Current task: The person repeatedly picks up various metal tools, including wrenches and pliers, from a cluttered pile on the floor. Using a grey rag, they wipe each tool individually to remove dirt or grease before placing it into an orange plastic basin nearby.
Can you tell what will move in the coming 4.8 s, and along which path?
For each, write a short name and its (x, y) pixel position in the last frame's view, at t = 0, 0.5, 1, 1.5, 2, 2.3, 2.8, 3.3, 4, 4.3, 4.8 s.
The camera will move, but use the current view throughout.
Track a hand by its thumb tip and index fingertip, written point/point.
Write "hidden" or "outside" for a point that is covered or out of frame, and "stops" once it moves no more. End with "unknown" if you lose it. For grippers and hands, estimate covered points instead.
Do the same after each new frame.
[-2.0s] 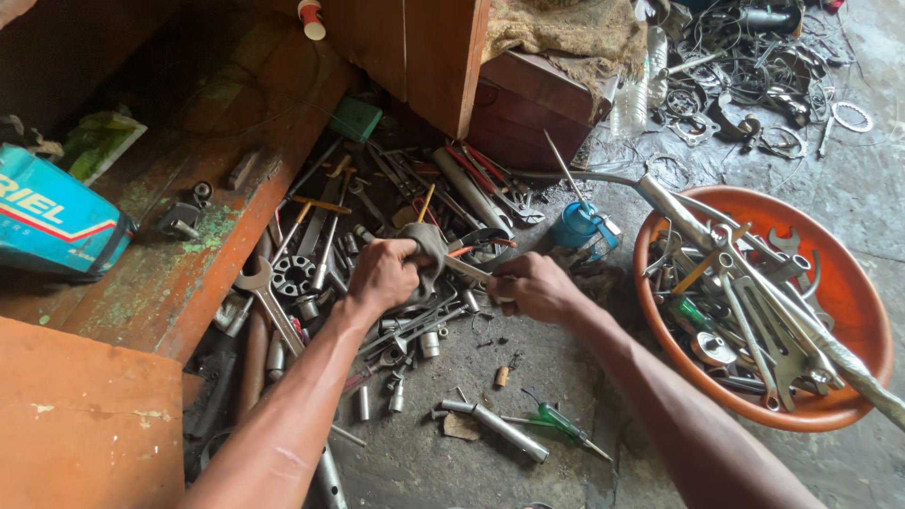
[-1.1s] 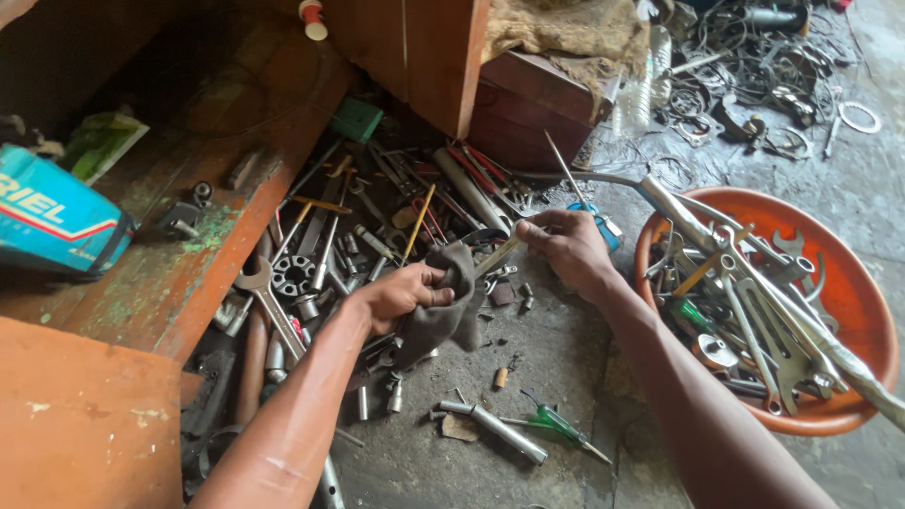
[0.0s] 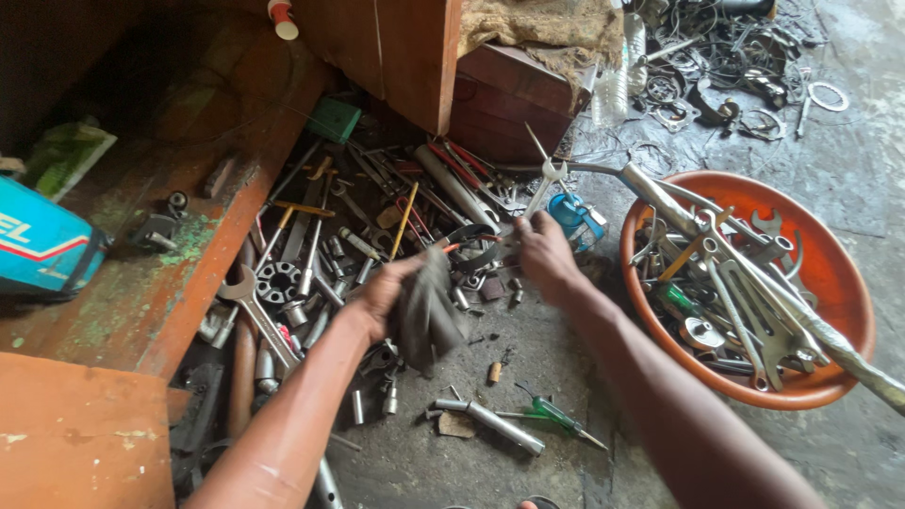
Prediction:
grey rag: (427, 311) (445, 285) (417, 253) (394, 269) (413, 245) (390, 263) (369, 252) (363, 251) (348, 283) (364, 272) (432, 264)
silver open-ended wrench: (537, 199) (443, 250) (450, 256) (457, 263) (462, 274) (560, 228) (670, 279) stops
left hand: (429, 252)/(442, 270) (449, 257)/(451, 257) (389, 226)/(401, 222) (354, 227)/(366, 241) (410, 267)/(417, 260) (371, 228)/(372, 225) (346, 225)/(360, 219) (343, 239)/(359, 228) (334, 258)/(350, 254) (352, 246)/(373, 253) (406, 236)/(435, 243)
right hand: (522, 218)/(513, 230) (473, 291)/(463, 287) (458, 280)/(448, 284) (486, 280)/(474, 279) (506, 276)/(494, 285) (587, 245)/(582, 239) (690, 260)/(712, 270) (533, 259)/(519, 259) (508, 284)/(509, 282) (541, 268)/(536, 264) (450, 266)/(455, 260)

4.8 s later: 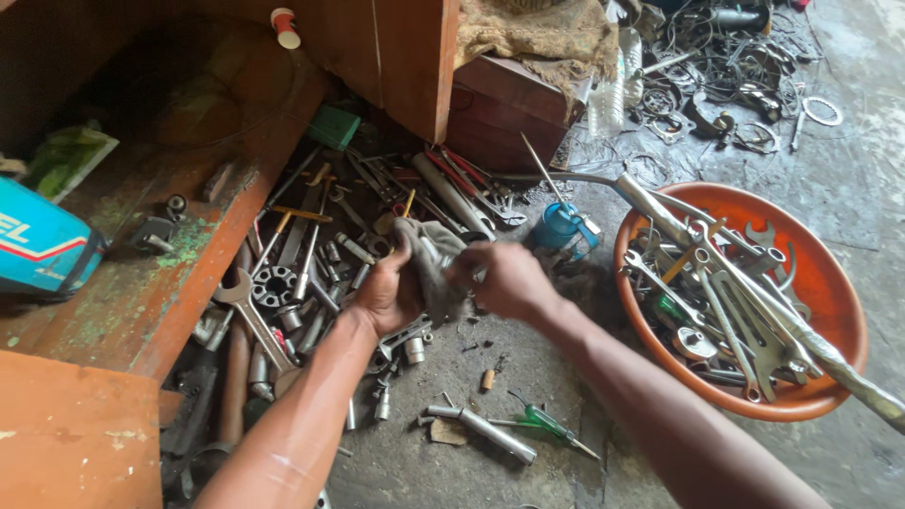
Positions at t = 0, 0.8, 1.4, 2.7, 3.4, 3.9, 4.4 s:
grey rag: (436, 269) (428, 255) (434, 254) (455, 275) (430, 279) (440, 281) (452, 263)
small steel socket: hidden hidden hidden hidden (467, 283) (475, 261) hidden
left hand: (410, 241)/(438, 248) (418, 231)/(428, 238) (408, 240)/(424, 240) (447, 270)/(451, 271) (435, 289)/(441, 276) (440, 255)/(454, 268) (464, 269)/(467, 263)
right hand: (454, 270)/(458, 265) (437, 279)/(448, 268) (438, 250)/(444, 257) (452, 257)/(456, 263) (452, 300)/(453, 272) (468, 277)/(471, 258) (475, 288)/(469, 268)

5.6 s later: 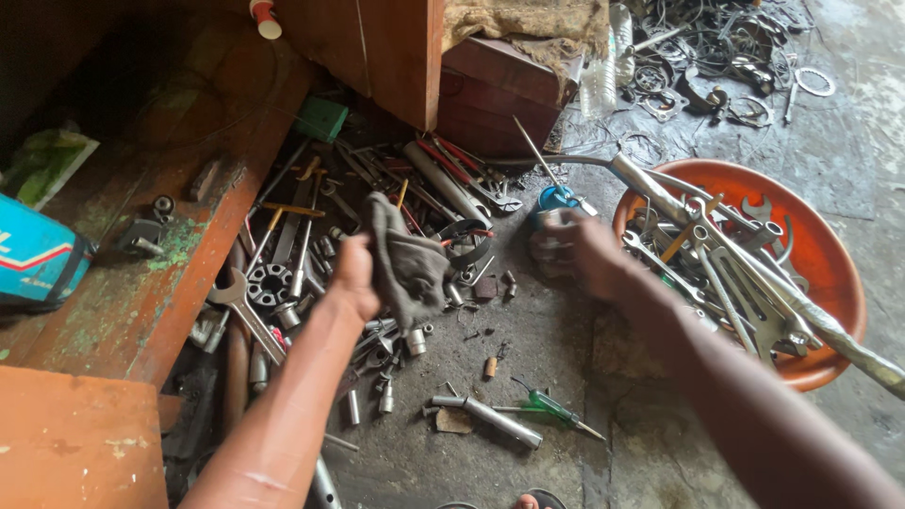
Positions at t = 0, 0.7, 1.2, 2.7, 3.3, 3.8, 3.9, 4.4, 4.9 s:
grey rag: (407, 266) (361, 243) (322, 254) (423, 220) (397, 232) (391, 243) (396, 245) (410, 264) (421, 271)
tubular steel socket wrench: hidden hidden hidden hidden hidden (424, 277) (414, 266) (448, 235) (473, 229)
left hand: (381, 224)/(403, 231) (318, 200)/(359, 202) (284, 219)/(320, 219) (417, 210)/(434, 220) (376, 214)/(390, 214) (357, 212)/(366, 212) (361, 216)/(374, 213) (397, 229)/(413, 225) (412, 235)/(430, 238)
right hand: (558, 226)/(539, 220) (635, 220)/(635, 213) (473, 282)/(479, 266) (418, 255)/(437, 264) (407, 268)/(424, 269) (426, 274)/(424, 292) (432, 270)/(429, 287) (483, 215)/(473, 229) (495, 217)/(476, 228)

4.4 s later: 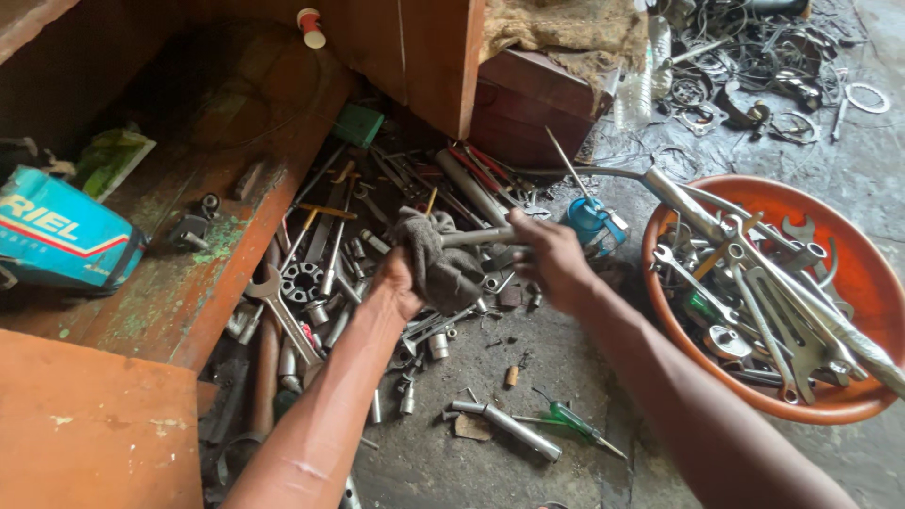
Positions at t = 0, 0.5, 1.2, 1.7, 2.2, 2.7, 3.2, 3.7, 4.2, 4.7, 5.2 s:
grey rag: (440, 264) (451, 271) (474, 253) (456, 264) (460, 233) (475, 249) (445, 281) (446, 274) (451, 261) (440, 264) (405, 263)
tubular steel socket wrench: (478, 238) (508, 232) (515, 226) (507, 229) (490, 250) (474, 269) (459, 287) (455, 277) (466, 273) (475, 276) (724, 228)
left hand: (428, 230)/(444, 227) (443, 236)/(460, 240) (473, 244)/(488, 245) (450, 242)/(465, 246) (451, 220)/(463, 229) (469, 233)/(472, 257) (433, 224)/(471, 242) (449, 214)/(461, 249) (442, 207)/(441, 245) (446, 222)/(442, 251) (388, 220)/(402, 231)
right hand: (514, 218)/(503, 232) (525, 220)/(506, 231) (532, 210)/(512, 226) (519, 213)/(499, 225) (488, 300)/(491, 298) (501, 305)/(496, 303) (490, 285)/(494, 294) (489, 288)/(486, 290) (501, 277)/(496, 279) (510, 266)/(513, 266) (706, 232)/(712, 223)

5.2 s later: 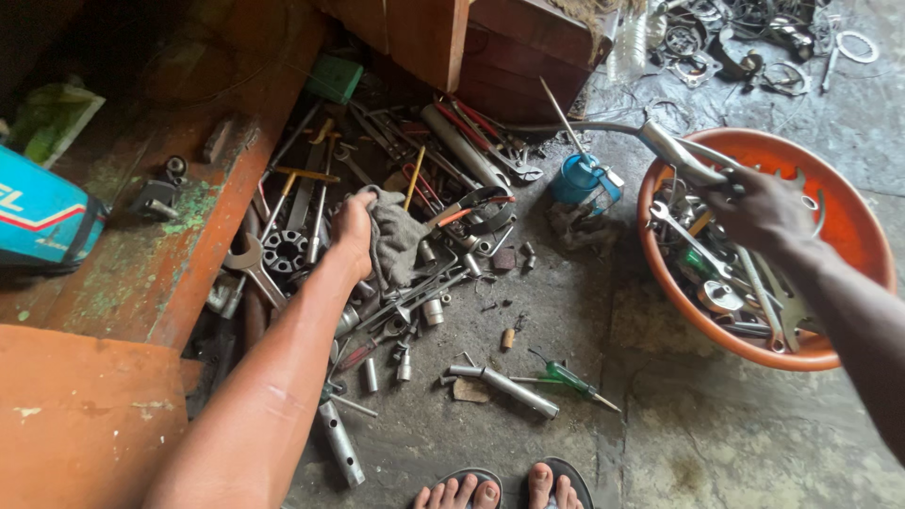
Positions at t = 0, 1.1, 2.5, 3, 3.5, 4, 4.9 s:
grey rag: (393, 236) (355, 252) (479, 247) (473, 249) (479, 259) (490, 269) (479, 261)
tubular steel socket wrench: (724, 191) (746, 236) stops
short chrome socket: hidden hidden hidden (443, 227) (461, 232) (480, 237) (477, 241)
left hand: (373, 192)/(389, 203) (332, 215)/(349, 218) (474, 222)/(475, 219) (461, 250)/(446, 227) (467, 201)/(484, 204) (463, 187)/(492, 205) (470, 188)/(481, 208)
right hand: (703, 195)/(709, 186) (517, 237)/(514, 228) (507, 202)/(495, 217) (482, 212)/(477, 239) (470, 232)/(471, 218) (488, 227)/(485, 231) (462, 254)/(467, 229)

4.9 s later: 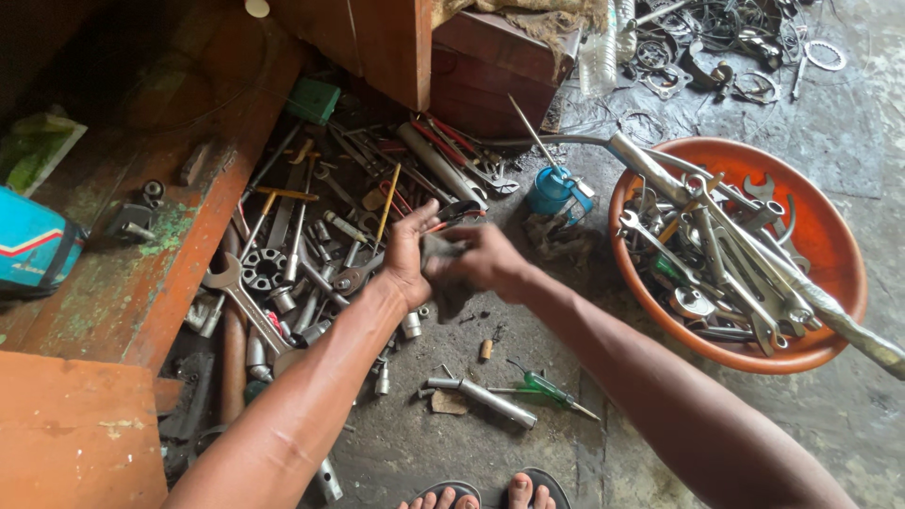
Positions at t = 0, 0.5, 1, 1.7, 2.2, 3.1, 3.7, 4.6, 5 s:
grey rag: (448, 273) (465, 266) (488, 256) (465, 266) (471, 251) (443, 245) (462, 266) (465, 290) (444, 280)
short chrome socket: (446, 253) (445, 255) (414, 259) (425, 243) (406, 248) (423, 249) (434, 239) (429, 255) (430, 245)
left hand: (435, 201)/(449, 221) (447, 224)/(461, 231) (412, 232)/(423, 249) (449, 260)/(448, 252) (400, 234)/(414, 228) (415, 224)/(430, 228) (430, 221)/(428, 226) (437, 243)/(441, 251) (427, 224)/(439, 234)
right hand: (430, 266)/(437, 241) (455, 239)/(453, 235) (500, 195)/(482, 208) (458, 239)/(453, 227) (501, 212)/(498, 212) (447, 249)/(439, 236) (450, 228)/(447, 220) (452, 258)/(456, 246) (455, 248)/(438, 231)

